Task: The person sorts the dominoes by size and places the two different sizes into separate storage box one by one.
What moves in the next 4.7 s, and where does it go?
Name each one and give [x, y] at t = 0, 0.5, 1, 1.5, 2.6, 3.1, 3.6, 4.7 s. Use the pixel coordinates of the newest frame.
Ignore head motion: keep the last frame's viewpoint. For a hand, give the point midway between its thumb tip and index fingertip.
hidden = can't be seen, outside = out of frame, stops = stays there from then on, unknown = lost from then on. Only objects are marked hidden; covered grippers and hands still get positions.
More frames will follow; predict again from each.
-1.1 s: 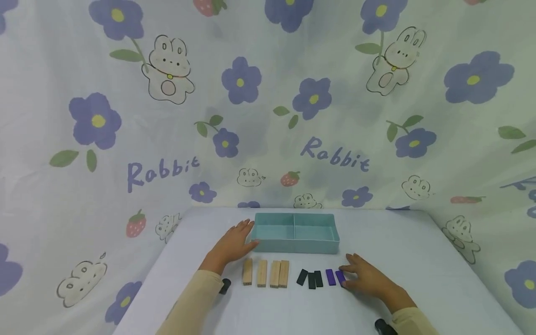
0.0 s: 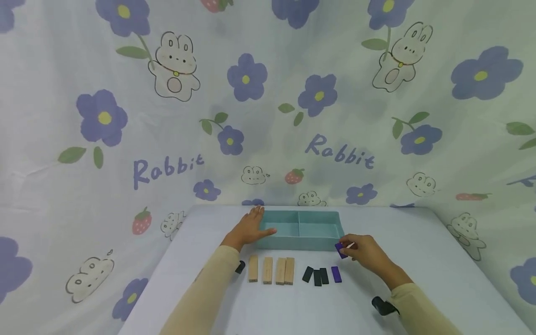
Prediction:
purple domino: [342, 250] [324, 224] [310, 226] [307, 231] [303, 229] stops
right hand: [331, 250] [316, 222] [302, 226] [300, 230] [299, 230] [304, 227] [320, 229] [328, 271]

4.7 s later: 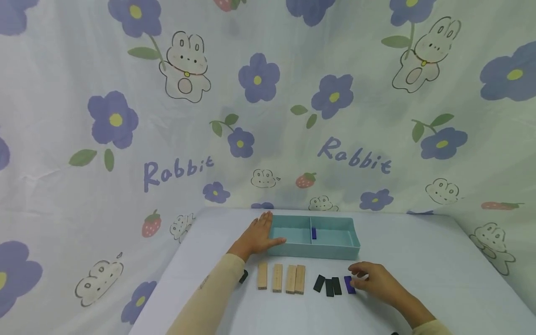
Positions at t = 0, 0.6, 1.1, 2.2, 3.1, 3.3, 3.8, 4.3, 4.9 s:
purple domino: [349, 285] [349, 283] [350, 283] [343, 244] [326, 228] [324, 230] [320, 233] stops
right hand: [342, 281] [341, 286] [340, 289] [335, 243] [317, 229] [316, 231] [314, 234] stops

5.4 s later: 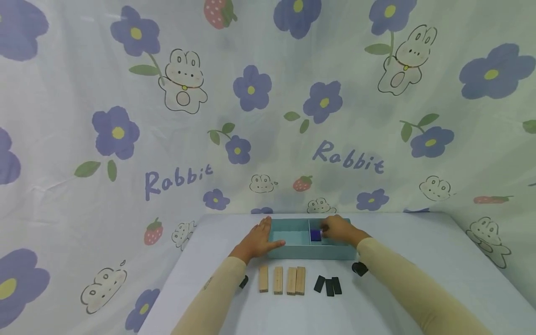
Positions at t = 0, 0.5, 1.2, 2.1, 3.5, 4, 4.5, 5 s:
black domino: [337, 286] [337, 286] [337, 286] [337, 286] [338, 279] [336, 254] [331, 234] [326, 233]
right hand: [313, 234] [323, 237] [332, 263] [328, 285] [329, 279] [328, 253] [323, 233] [319, 232]

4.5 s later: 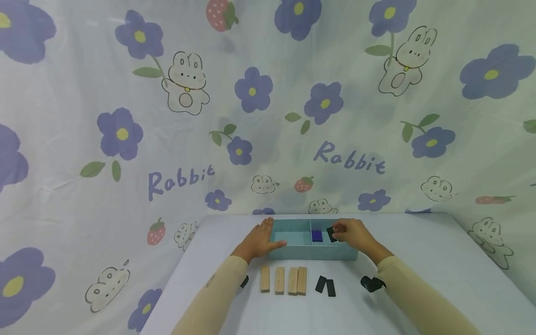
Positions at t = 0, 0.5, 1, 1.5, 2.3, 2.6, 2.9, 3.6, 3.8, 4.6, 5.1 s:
right hand: [324, 234] [320, 233] [321, 235] [321, 237] [320, 237] [322, 235] [324, 232] [331, 236] [330, 239] [325, 266] [322, 282]

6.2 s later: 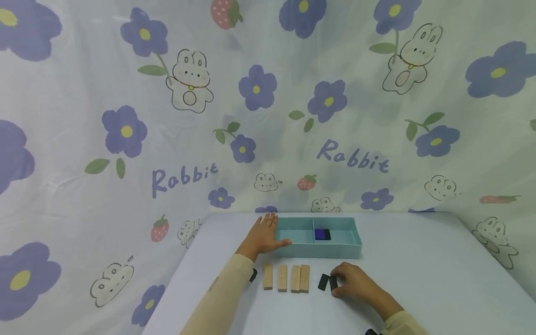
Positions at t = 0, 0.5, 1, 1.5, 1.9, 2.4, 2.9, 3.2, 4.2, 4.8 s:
black domino: [333, 284] [335, 284] [335, 281] [335, 257] [338, 238] [337, 233] stops
right hand: [324, 288] [325, 287] [324, 280] [325, 255] [328, 236] [327, 230] [328, 231] [331, 235] [331, 230] [331, 230]

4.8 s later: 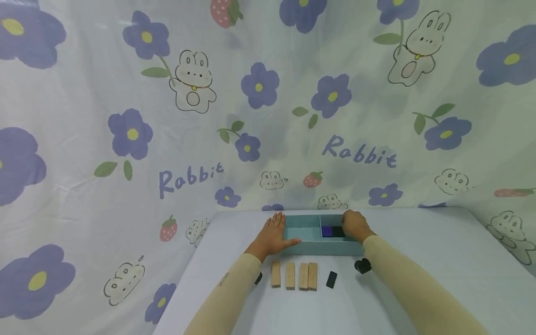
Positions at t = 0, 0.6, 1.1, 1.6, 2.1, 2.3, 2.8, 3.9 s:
black domino: [332, 280] [332, 280] [332, 280] [332, 280] [332, 280] [332, 280] [332, 278] [336, 269]
right hand: [338, 227] [341, 225] [344, 232] [344, 256] [333, 270] [328, 275] [323, 284] [326, 273]

